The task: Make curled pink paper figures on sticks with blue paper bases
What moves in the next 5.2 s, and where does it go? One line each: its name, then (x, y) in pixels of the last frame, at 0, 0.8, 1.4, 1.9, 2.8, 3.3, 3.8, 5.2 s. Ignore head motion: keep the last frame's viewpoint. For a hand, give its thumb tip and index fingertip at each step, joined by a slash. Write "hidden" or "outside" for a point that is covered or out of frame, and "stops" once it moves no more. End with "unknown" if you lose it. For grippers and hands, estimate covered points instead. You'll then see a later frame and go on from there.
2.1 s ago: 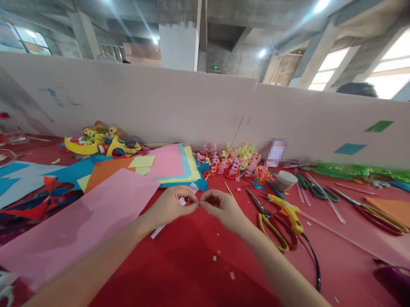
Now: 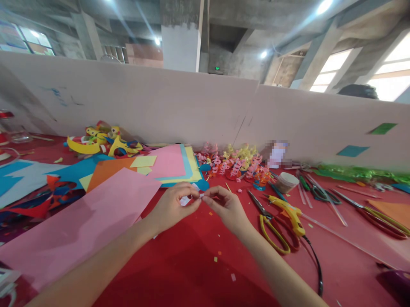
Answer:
left hand: (199, 200)/(202, 201) (200, 199)/(204, 199) (199, 198)/(205, 196) (202, 195)/(204, 189) (203, 198)/(206, 196) (204, 196)/(206, 194) (205, 197)/(205, 194) (203, 198)/(202, 194)
right hand: (204, 198)/(205, 199) (205, 197)/(205, 197) (208, 198)/(210, 190) (206, 199)/(208, 195) (206, 202)/(208, 199) (207, 198)/(208, 194) (207, 195)/(207, 194) (212, 194)/(209, 192)

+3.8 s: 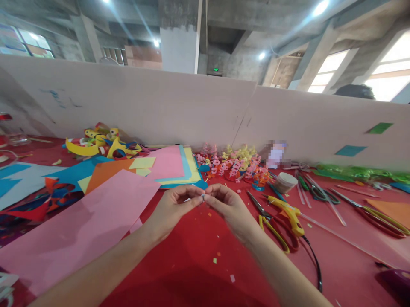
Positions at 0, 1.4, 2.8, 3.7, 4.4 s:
right hand: (205, 197)/(206, 195) (210, 195)/(207, 193) (214, 201)/(210, 205) (211, 197)/(208, 197) (213, 200)/(208, 205)

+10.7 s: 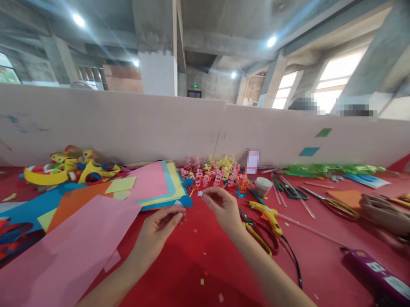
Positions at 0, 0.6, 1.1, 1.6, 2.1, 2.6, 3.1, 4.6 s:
small pale paper star: (200, 194) (211, 183) (198, 198) (198, 201) (196, 192) (226, 171) (233, 169) (225, 204)
left hand: (181, 216)/(184, 213) (190, 211)/(189, 208) (192, 199)/(194, 199) (189, 202)/(193, 204) (193, 197)/(193, 192) (196, 193)/(194, 185) (195, 198)/(195, 194) (200, 273)/(209, 275)
right hand: (203, 197)/(202, 196) (214, 187)/(212, 186) (201, 200)/(200, 201) (202, 202)/(200, 204) (198, 200)/(197, 192) (226, 176)/(225, 172) (232, 174)/(231, 168) (231, 203)/(225, 204)

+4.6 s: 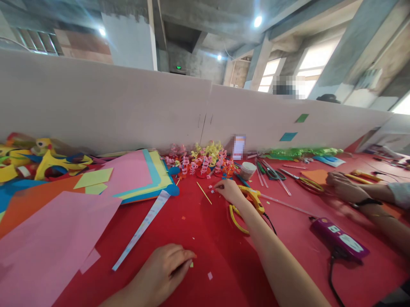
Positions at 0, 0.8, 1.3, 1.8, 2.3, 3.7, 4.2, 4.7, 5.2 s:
large pink paper sheet: (48, 246) (48, 246) (48, 246) (48, 246) (48, 246) (103, 278) (127, 254) (129, 248) (130, 246)
left hand: (189, 260)/(198, 260) (189, 261)/(197, 261) (189, 261)/(197, 260) (157, 230)/(158, 221) (138, 220)/(141, 220) (164, 288)/(175, 284) (157, 283)/(163, 283) (153, 274)/(162, 266) (158, 279)/(170, 276)
right hand: (218, 189)/(212, 190) (216, 192)/(212, 191) (217, 189)/(213, 189) (208, 176)/(208, 179) (191, 198)/(191, 200) (183, 275)/(179, 274) (190, 263)/(192, 267) (192, 257)/(198, 265) (200, 252)/(201, 252)

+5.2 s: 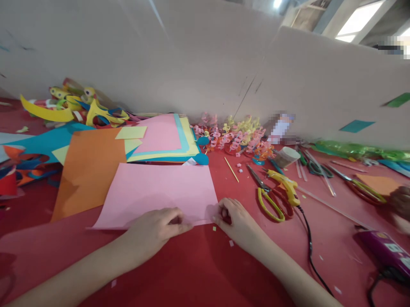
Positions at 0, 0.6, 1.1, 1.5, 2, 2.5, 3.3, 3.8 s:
large pink paper sheet: (160, 194) (160, 195) (161, 195) (166, 198) (169, 202) (168, 202) (171, 203) (174, 203)
left hand: (182, 227)/(191, 227) (185, 228)/(193, 228) (183, 228)/(193, 228) (197, 230)/(201, 232) (170, 235)/(172, 237) (174, 240)/(183, 244) (158, 243)/(156, 248) (152, 245)/(149, 248)
right hand: (219, 217)/(221, 217) (199, 221)/(209, 206) (225, 215)/(227, 202) (205, 228)/(204, 225) (202, 228)/(205, 228) (204, 228)/(196, 228) (188, 249)/(176, 244) (172, 260)/(161, 249)

